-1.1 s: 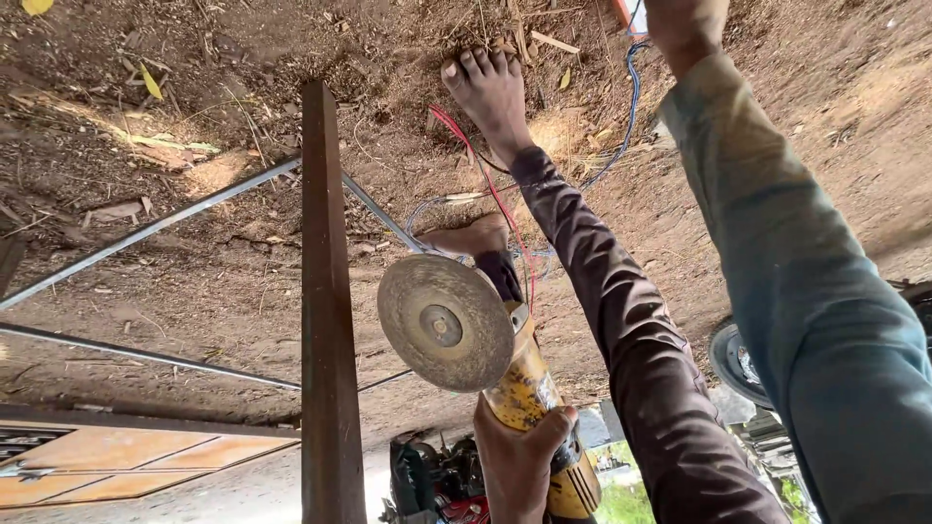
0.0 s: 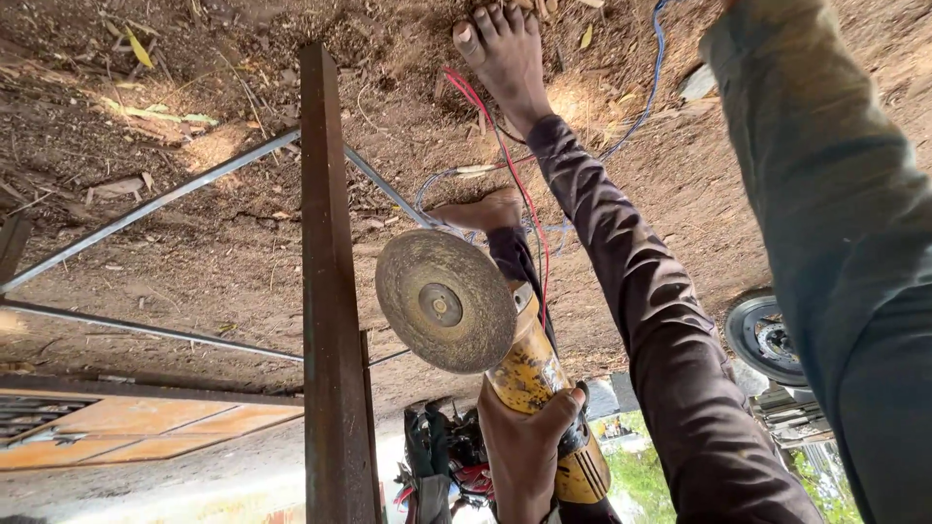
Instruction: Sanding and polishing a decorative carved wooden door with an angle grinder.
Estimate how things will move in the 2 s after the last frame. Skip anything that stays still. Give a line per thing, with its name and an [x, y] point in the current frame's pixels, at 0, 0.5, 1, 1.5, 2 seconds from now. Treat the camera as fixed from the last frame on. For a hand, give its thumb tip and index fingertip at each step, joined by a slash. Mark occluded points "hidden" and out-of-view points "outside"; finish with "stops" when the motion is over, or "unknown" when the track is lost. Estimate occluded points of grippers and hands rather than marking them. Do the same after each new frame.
yellow angle grinder with sanding disc: [515, 364] [524, 361] [693, 488] outside outside
left hand: [576, 393]/[528, 359] [583, 387]/[541, 355] outside/[711, 488] outside outside
right hand: [459, 41]/[479, 18] [462, 28]/outside [668, 463]/[655, 389] outside outside

